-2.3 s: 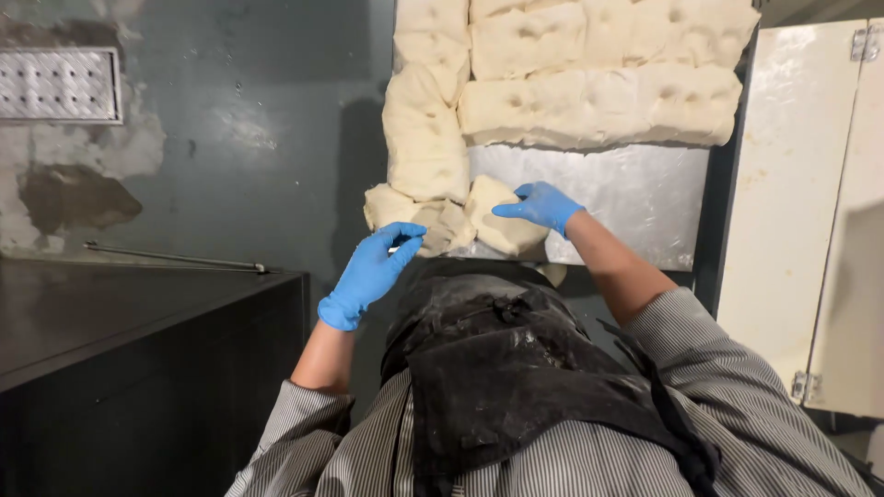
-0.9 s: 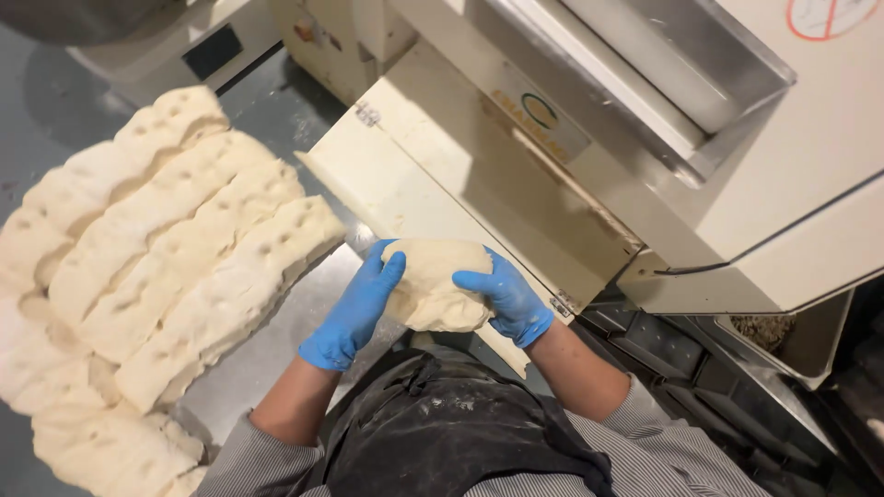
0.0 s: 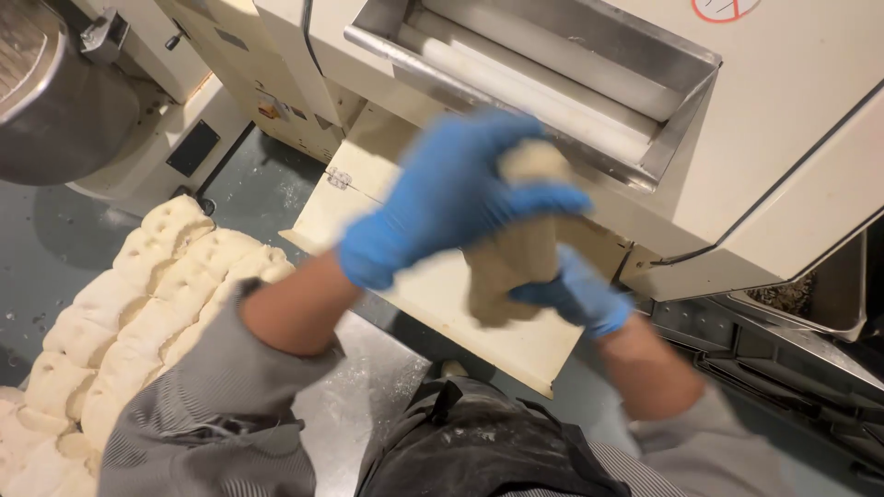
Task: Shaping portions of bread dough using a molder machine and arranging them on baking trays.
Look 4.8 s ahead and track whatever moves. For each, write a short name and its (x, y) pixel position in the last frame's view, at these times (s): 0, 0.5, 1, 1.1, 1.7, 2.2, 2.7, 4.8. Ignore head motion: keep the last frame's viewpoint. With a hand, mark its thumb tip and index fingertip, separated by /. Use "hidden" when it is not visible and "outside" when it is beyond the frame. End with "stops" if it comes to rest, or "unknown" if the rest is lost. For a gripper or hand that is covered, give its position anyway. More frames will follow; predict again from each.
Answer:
dough portion: (514, 248) (544, 31) (533, 59) (533, 59) hidden hidden hidden hidden
dough portion: hidden hidden hidden hidden (288, 308) (347, 342) (436, 315) (556, 36)
left hand: (566, 196)/(540, 166) outside unknown
right hand: (520, 293)/(509, 246) (621, 47)/(631, 41) (566, 102)/(580, 97) (510, 169)/(518, 165) (282, 305)/(288, 264) (363, 339)/(360, 329) (483, 305)/(469, 304) (540, 179)/(528, 171)

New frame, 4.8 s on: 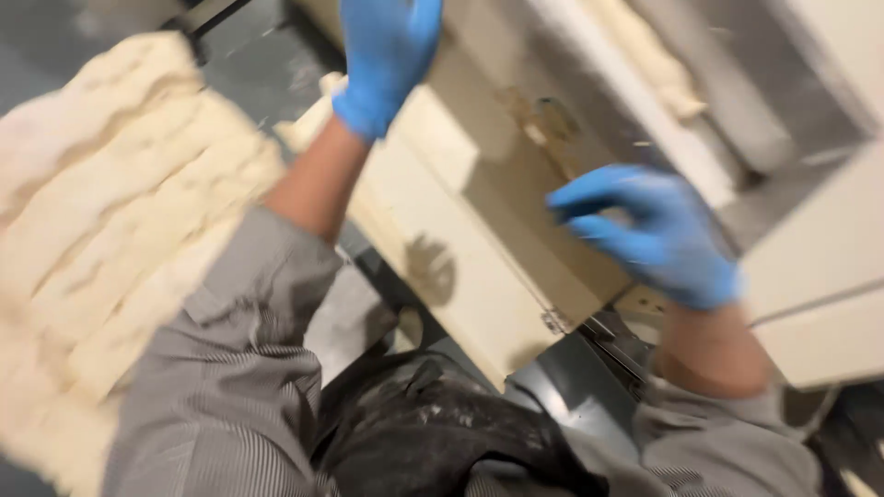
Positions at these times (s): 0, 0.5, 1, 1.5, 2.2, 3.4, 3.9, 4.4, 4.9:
dough portion: (605, 70) (605, 70) (605, 70) (605, 70) (605, 70) (605, 70) (605, 70) (605, 70) (290, 323)
long dough log: hidden (364, 192) (395, 336) outside outside outside stops
right hand: (563, 221)/(553, 205) (385, 246)/(399, 249) (412, 392)/(412, 376) outside outside outside outside (380, 401)/(379, 386) (325, 346)/(330, 348)

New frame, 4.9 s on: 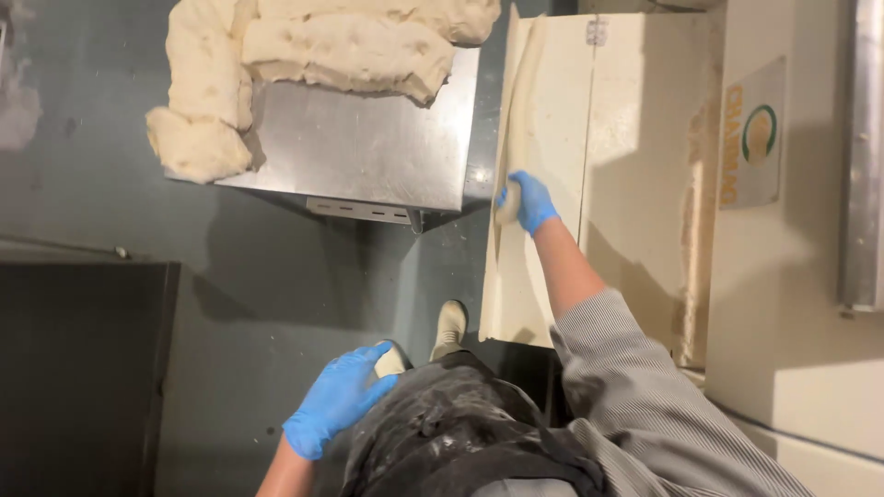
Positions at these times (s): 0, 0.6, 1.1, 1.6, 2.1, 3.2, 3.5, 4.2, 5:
dough portion: (519, 121) (648, 443) outside outside outside outside stops
left hand: (394, 378)/(384, 342) (588, 424)/(610, 357) outside outside outside outside outside outside outside
right hand: (510, 172)/(505, 179) (619, 471)/(617, 416) outside outside outside outside outside outside outside

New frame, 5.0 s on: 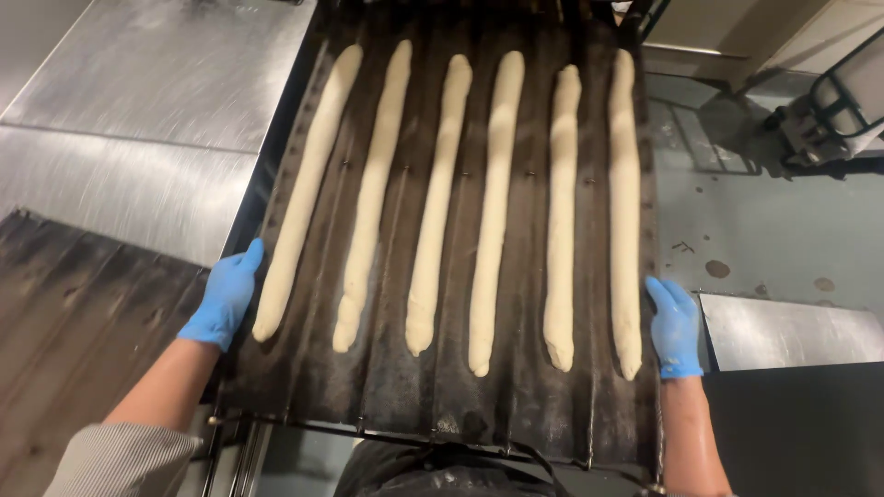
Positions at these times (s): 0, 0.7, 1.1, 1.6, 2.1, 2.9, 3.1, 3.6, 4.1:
dark grooved baking tray: (463, 228) (469, 170) (447, 169) hidden hidden hidden hidden hidden hidden
left hand: (259, 241)/(271, 257) (277, 169)/(287, 173) (226, 316)/(246, 330) outside outside outside outside outside outside
right hand: (652, 285)/(644, 290) (508, 307)/(507, 276) (476, 233)/(464, 244) (311, 273)/(314, 295) outside outside outside outside outside

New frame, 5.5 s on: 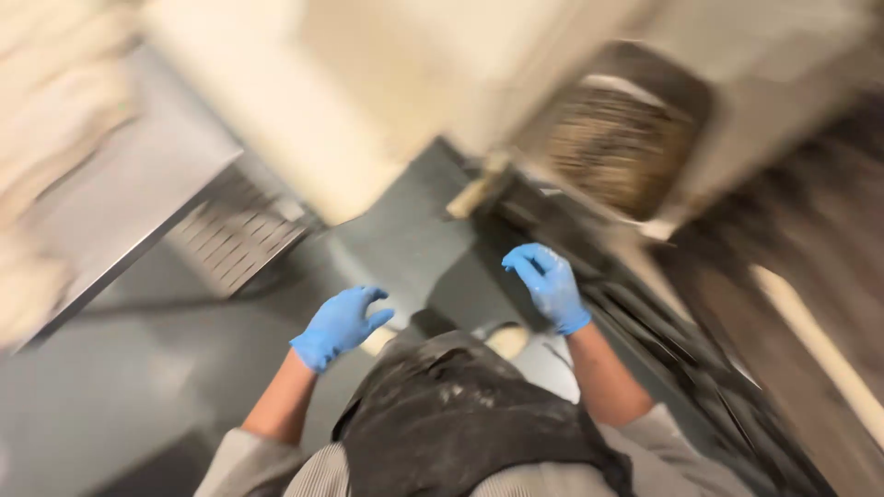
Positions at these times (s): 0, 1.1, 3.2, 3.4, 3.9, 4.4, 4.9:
dough portion: outside outside outside outside outside outside (74, 93)
left hand: (392, 314)/(384, 295) outside unknown
right hand: (523, 259)/(518, 260) outside/(5, 98) outside outside (4, 74)/(42, 90) (45, 138)/(59, 139) (123, 99)/(140, 99)

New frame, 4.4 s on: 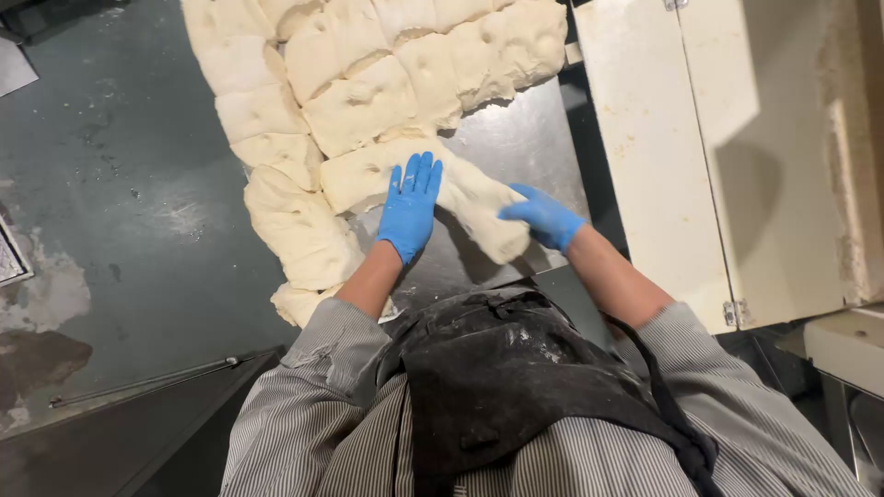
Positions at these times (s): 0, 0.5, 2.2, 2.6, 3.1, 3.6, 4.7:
dough portion: (483, 210) (641, 286) outside hidden hidden hidden hidden
dough portion: (394, 163) (394, 163) (394, 163) (394, 163) (456, 211) (477, 229) (864, 397)
left hand: (418, 202)/(435, 160) (436, 198)/(440, 156) unknown
right hand: (501, 211)/(488, 195) (639, 268)/(624, 248) outside (794, 227)/(772, 216) (470, 190)/(462, 192) (491, 233)/(484, 217) (824, 409)/(853, 357)

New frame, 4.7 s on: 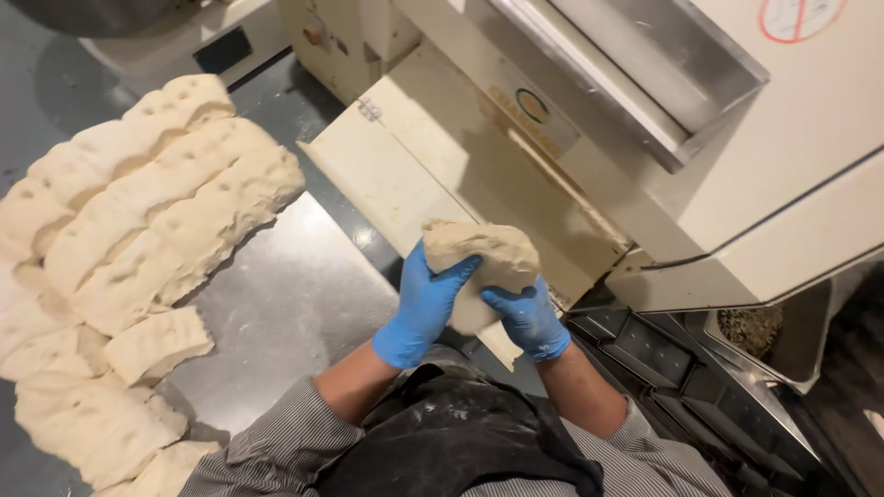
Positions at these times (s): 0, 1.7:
dough portion: (479, 262) outside
right hand: (489, 289)/(496, 243) (680, 25)/(684, 10)

